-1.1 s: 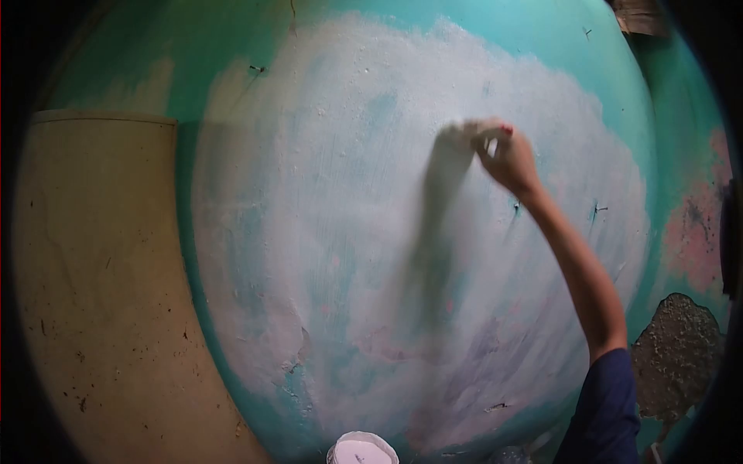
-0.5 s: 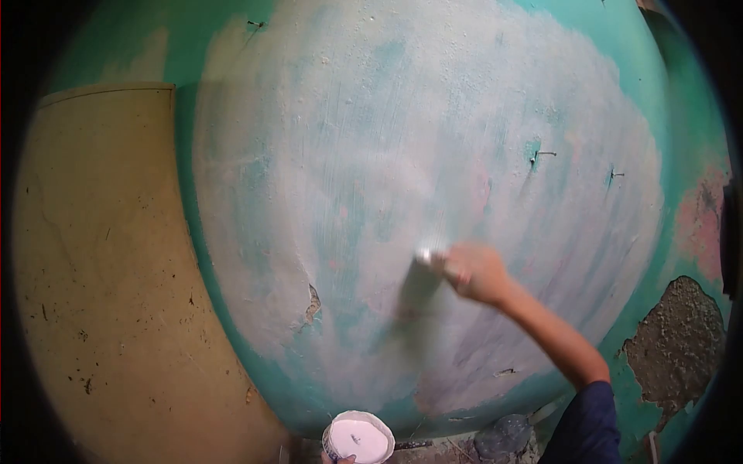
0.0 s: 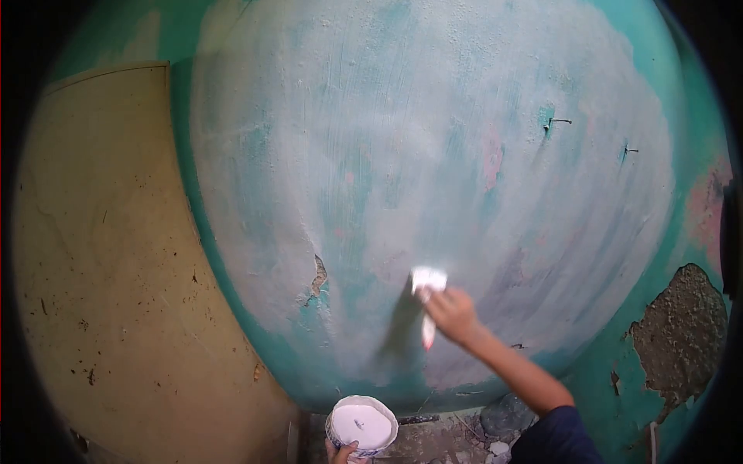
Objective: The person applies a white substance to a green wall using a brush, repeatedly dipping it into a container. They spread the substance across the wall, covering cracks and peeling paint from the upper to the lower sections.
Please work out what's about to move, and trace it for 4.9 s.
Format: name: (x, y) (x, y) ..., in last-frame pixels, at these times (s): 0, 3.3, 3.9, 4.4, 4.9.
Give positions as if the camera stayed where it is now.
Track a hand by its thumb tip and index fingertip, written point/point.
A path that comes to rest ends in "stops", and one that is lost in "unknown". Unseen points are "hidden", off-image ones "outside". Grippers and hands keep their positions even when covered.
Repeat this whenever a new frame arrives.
paint brush with red tip: (428, 299) (526, 151) (469, 357) (448, 380) (489, 382)
small white paint tub: (361, 427) (412, 371) (419, 375) (426, 394) (442, 400)
left hand: (354, 446)/(351, 432) (402, 397)/(386, 378) (416, 408)/(392, 378) (429, 423)/(407, 394) (440, 430)/(415, 403)
right hand: (434, 306)/(423, 291) (531, 159)/(522, 144) (458, 361)/(461, 348) (445, 389)/(449, 376) (495, 377)/(486, 370)

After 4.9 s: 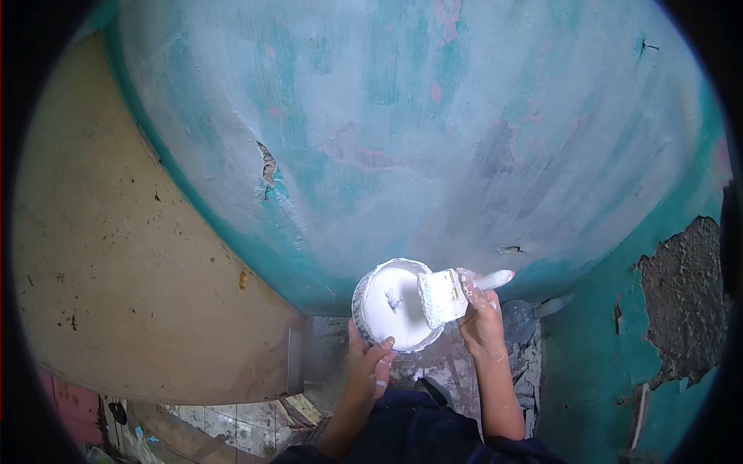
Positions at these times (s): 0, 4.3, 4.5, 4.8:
paint brush with red tip: (460, 290) hidden hidden (483, 63)
small white paint tub: (398, 306) hidden (395, 267) (386, 289)

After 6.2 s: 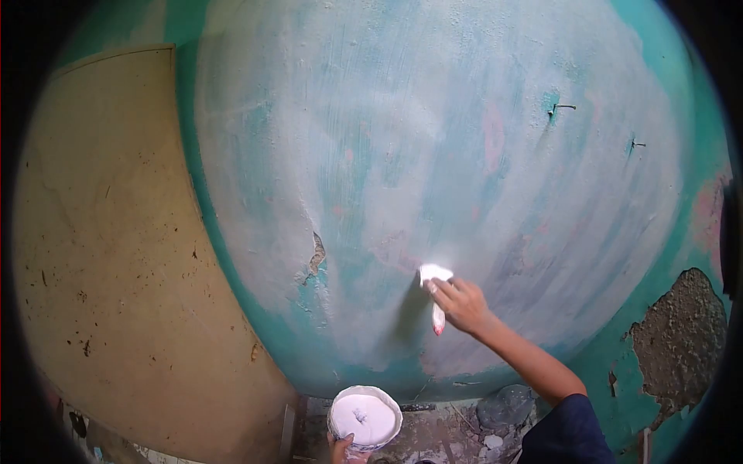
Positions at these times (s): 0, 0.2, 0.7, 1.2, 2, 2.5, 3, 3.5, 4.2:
paint brush with red tip: (437, 292) (443, 259) (406, 316) (393, 262) (410, 197) (411, 175) (365, 304) (408, 358) (482, 356)
small white paint tub: (365, 419) (359, 419) (359, 422) (358, 420) (362, 417) (358, 422) (346, 427) (354, 397) (431, 385)
left hand: (361, 451)/(348, 434) (340, 442)/(348, 435) (347, 448)/(346, 436) (341, 441)/(347, 432) (347, 438)/(352, 428) (344, 444)/(349, 434) (338, 442)/(338, 432) (346, 428)/(329, 400) (430, 417)/(403, 393)
right hand: (443, 292)/(433, 280) (454, 265)/(443, 248) (413, 317)/(403, 305) (399, 269)/(385, 249) (423, 203)/(403, 180) (409, 189)/(399, 167) (373, 306)/(358, 291) (397, 361)/(397, 349) (476, 354)/(473, 348)

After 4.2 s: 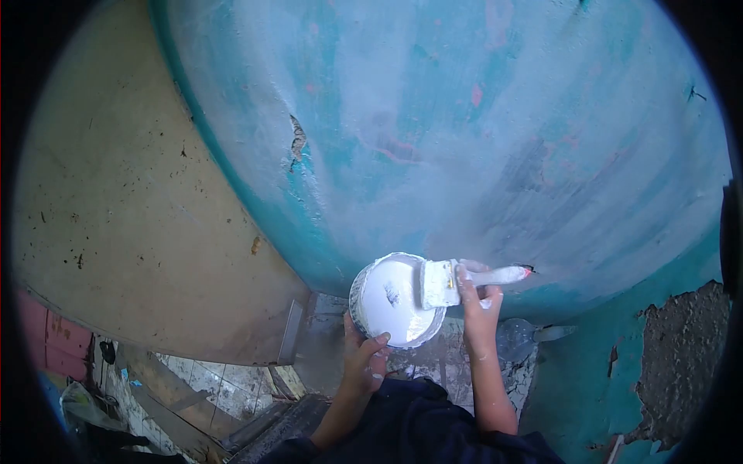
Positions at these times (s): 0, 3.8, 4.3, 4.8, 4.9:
paint brush with red tip: (467, 280) (567, 161) (617, 76) (572, 139) (594, 102)
small white paint tub: (397, 300) hidden hidden (423, 319) (418, 319)
right hand: (458, 275)/(459, 267) (570, 158)/(567, 139) (613, 91)/(611, 65) (568, 156)/(565, 130) (586, 120)/(586, 93)

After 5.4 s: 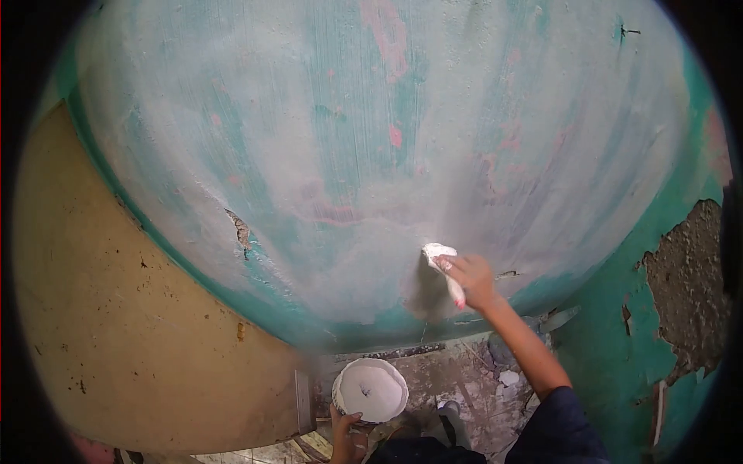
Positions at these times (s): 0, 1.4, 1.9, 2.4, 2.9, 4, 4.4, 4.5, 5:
paint brush with red tip: (446, 270) (422, 289) (454, 226) (420, 302) (452, 355) (484, 353) (515, 328) (527, 316) (549, 296)
small white paint tub: (370, 391) (356, 395) (356, 394) (358, 386) (382, 370) (421, 367) (461, 338) (468, 331) (506, 307)
left hand: (358, 417)/(345, 390) (343, 420)/(331, 395) (340, 421)/(330, 399) (344, 414)/(333, 388) (369, 405)/(356, 373) (413, 405)/(392, 367) (454, 373)/(431, 340) (462, 365)/(438, 333) (501, 333)/(478, 310)
right hand: (451, 273)/(441, 258) (425, 291)/(418, 278) (449, 235)/(444, 215) (424, 309)/(419, 295) (442, 354)/(446, 340) (492, 348)/(487, 338) (522, 323)/(516, 316) (533, 313)/(527, 307) (561, 297)/(553, 293)

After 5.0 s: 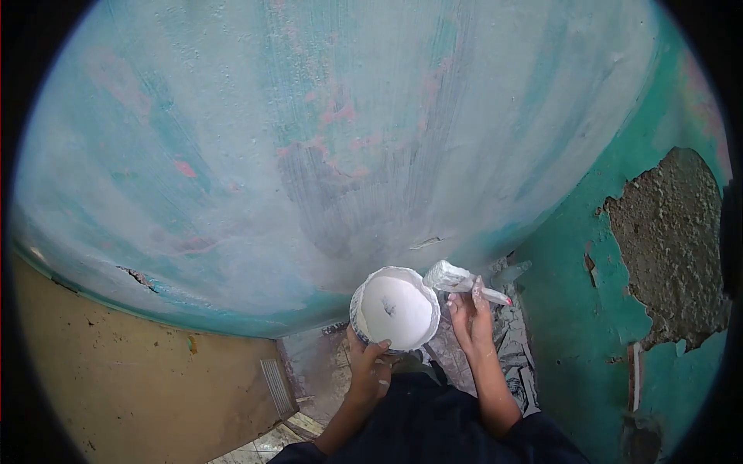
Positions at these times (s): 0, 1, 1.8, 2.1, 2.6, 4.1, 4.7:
paint brush with red tip: (462, 283) (427, 309) (429, 336) (495, 278) (532, 183) (581, 98) hidden
small white paint tub: (395, 310) (342, 339) (302, 359) (339, 336) (390, 313) (393, 293) (409, 295)
left hand: (386, 345)/(364, 314) (332, 377)/(319, 337) (281, 388)/(283, 347) (314, 364)/(314, 328) (371, 340)/(368, 323) (370, 309)/(370, 290) (385, 316)/(384, 299)
right hand: (478, 284)/(468, 278) (438, 298)/(429, 292) (442, 330)/(439, 316) (506, 265)/(506, 254) (541, 173)/(540, 170) (590, 91)/(585, 93) unknown

